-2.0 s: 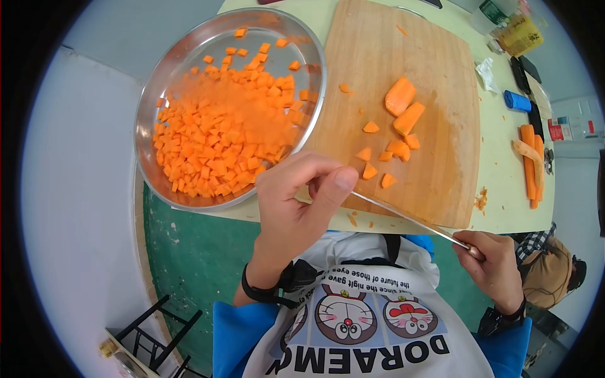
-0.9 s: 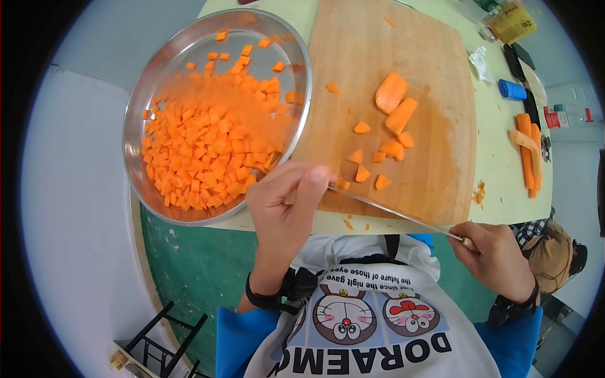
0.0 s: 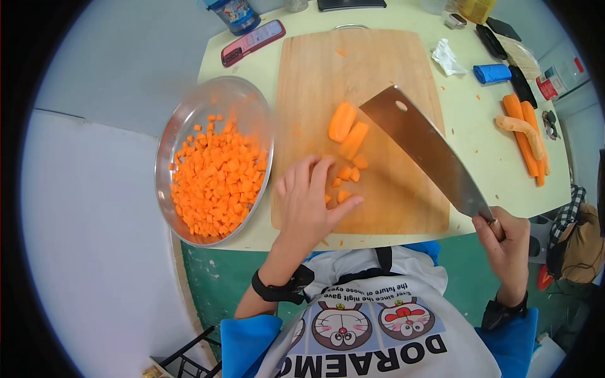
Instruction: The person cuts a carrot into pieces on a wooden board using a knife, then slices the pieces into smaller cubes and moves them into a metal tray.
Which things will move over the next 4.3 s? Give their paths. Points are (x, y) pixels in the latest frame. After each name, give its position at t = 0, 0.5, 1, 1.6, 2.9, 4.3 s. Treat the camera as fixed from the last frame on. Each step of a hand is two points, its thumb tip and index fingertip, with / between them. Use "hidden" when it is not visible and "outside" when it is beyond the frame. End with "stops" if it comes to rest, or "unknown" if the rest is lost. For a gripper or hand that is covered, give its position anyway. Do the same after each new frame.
carrot stick: (354, 140) (354, 140) (359, 136) (369, 146) stops
bunch of small carrot pieces: (346, 177) (345, 164) (364, 160) (371, 161) hidden hidden
left hand: (354, 200)/(328, 157) (343, 173)/(328, 151) (370, 168)/(359, 144) (349, 163)/(354, 146) (341, 197)/(330, 196) (320, 157)/(319, 133)
right hand: (477, 220)/(479, 218) (479, 220)/(481, 212) (477, 211)/(481, 200) (476, 213)/(481, 202) (468, 202)/(473, 198) (466, 199)/(471, 195)

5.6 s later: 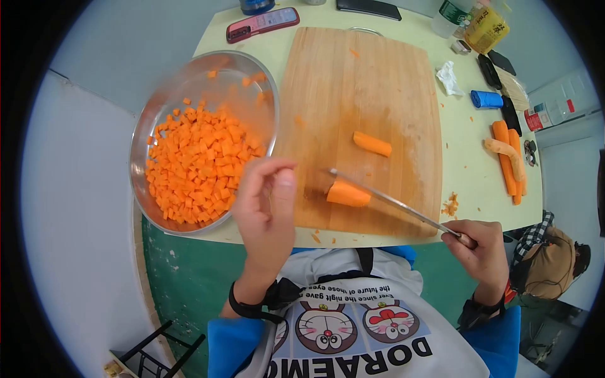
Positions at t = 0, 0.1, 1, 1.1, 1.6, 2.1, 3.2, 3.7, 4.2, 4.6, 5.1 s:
steel cleaver: (401, 205) (389, 211) (376, 208) (380, 208) (376, 221) (380, 216) (377, 209) (377, 203) (378, 199) stops
thick carrot chunk: (349, 194) (349, 194) (347, 187) (346, 184) (341, 164) (345, 166) (351, 177) (347, 188) (347, 191) stops
left hand: (302, 182)/(293, 159) (282, 172)/(282, 150) (322, 164)/(337, 152) (314, 161)/(331, 152) (323, 144)/(332, 147) (321, 145)/(334, 148) (311, 166)/(331, 168) (308, 168)/(333, 177) (308, 170)/(329, 180) stops
right hand: (447, 238)/(449, 228) (443, 235)/(445, 225) (433, 223)/(436, 212) (433, 226)/(434, 213) (433, 229)/(437, 207) (434, 218)/(436, 200) (437, 217)/(437, 204) (434, 213)/(437, 206) (431, 212)/(437, 207) stops

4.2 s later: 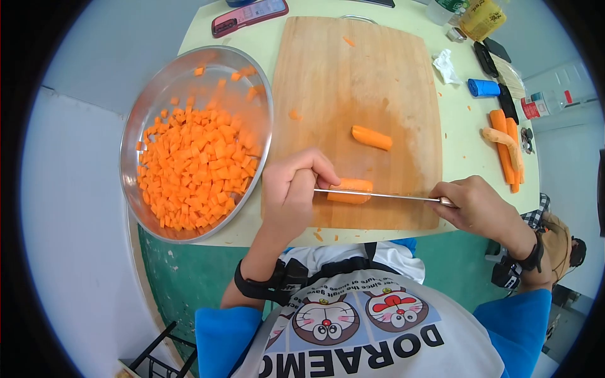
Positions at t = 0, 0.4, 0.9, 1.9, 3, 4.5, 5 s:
steel cleaver: (380, 195) (379, 194) (379, 191) (420, 199) (396, 178) (389, 204) (374, 218)
thick carrot chunk: (350, 191) (348, 191) (350, 196) (386, 170) (304, 187) (319, 195) (324, 186)
left hand: (308, 172)/(332, 181) (307, 171)/(328, 182) (305, 174)/(328, 183) (366, 175)/(362, 151) (296, 198)/(294, 167) (317, 205)/(311, 195) (312, 205)/(308, 199)
right hand: (434, 207)/(439, 202) (432, 208)/(438, 202) (429, 207)/(438, 204) (458, 216)/(469, 195) (442, 214)/(448, 213) (436, 242)/(441, 232) (428, 252)/(429, 239)

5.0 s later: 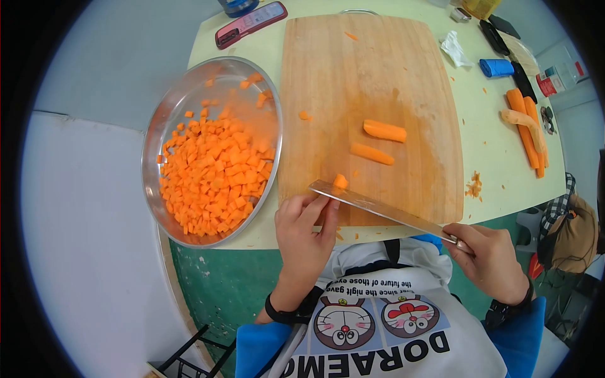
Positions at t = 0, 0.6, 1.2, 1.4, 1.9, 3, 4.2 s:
steel cleaver: (391, 214) (388, 211) (389, 209) (383, 211) (379, 221) (385, 217) (386, 216)
left hand: (328, 204)/(324, 198) (330, 206)/(325, 200) (333, 207)/(327, 194) (331, 215)/(319, 200) (328, 215)/(320, 210) stops

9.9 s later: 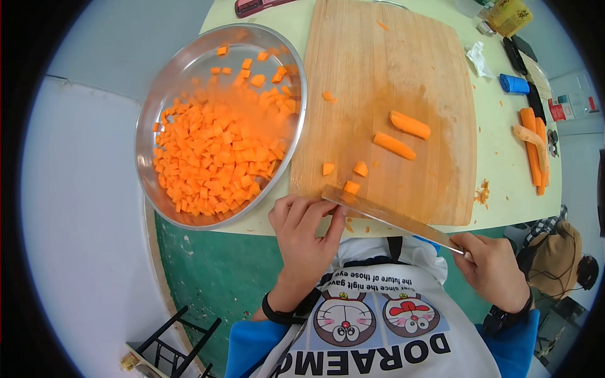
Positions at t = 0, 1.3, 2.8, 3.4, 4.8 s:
steel cleaver: (395, 219) (401, 225) (436, 200) (442, 192) (484, 161)
left hand: (338, 211)/(333, 207) (337, 210)/(331, 209) (333, 200)/(332, 197) (353, 188)/(332, 170) (393, 160)/(403, 147)
right hand: (456, 258)/(457, 244) (455, 266)/(459, 258) (479, 248)/(483, 235) (480, 245)/(484, 234) (502, 218)/(506, 233)

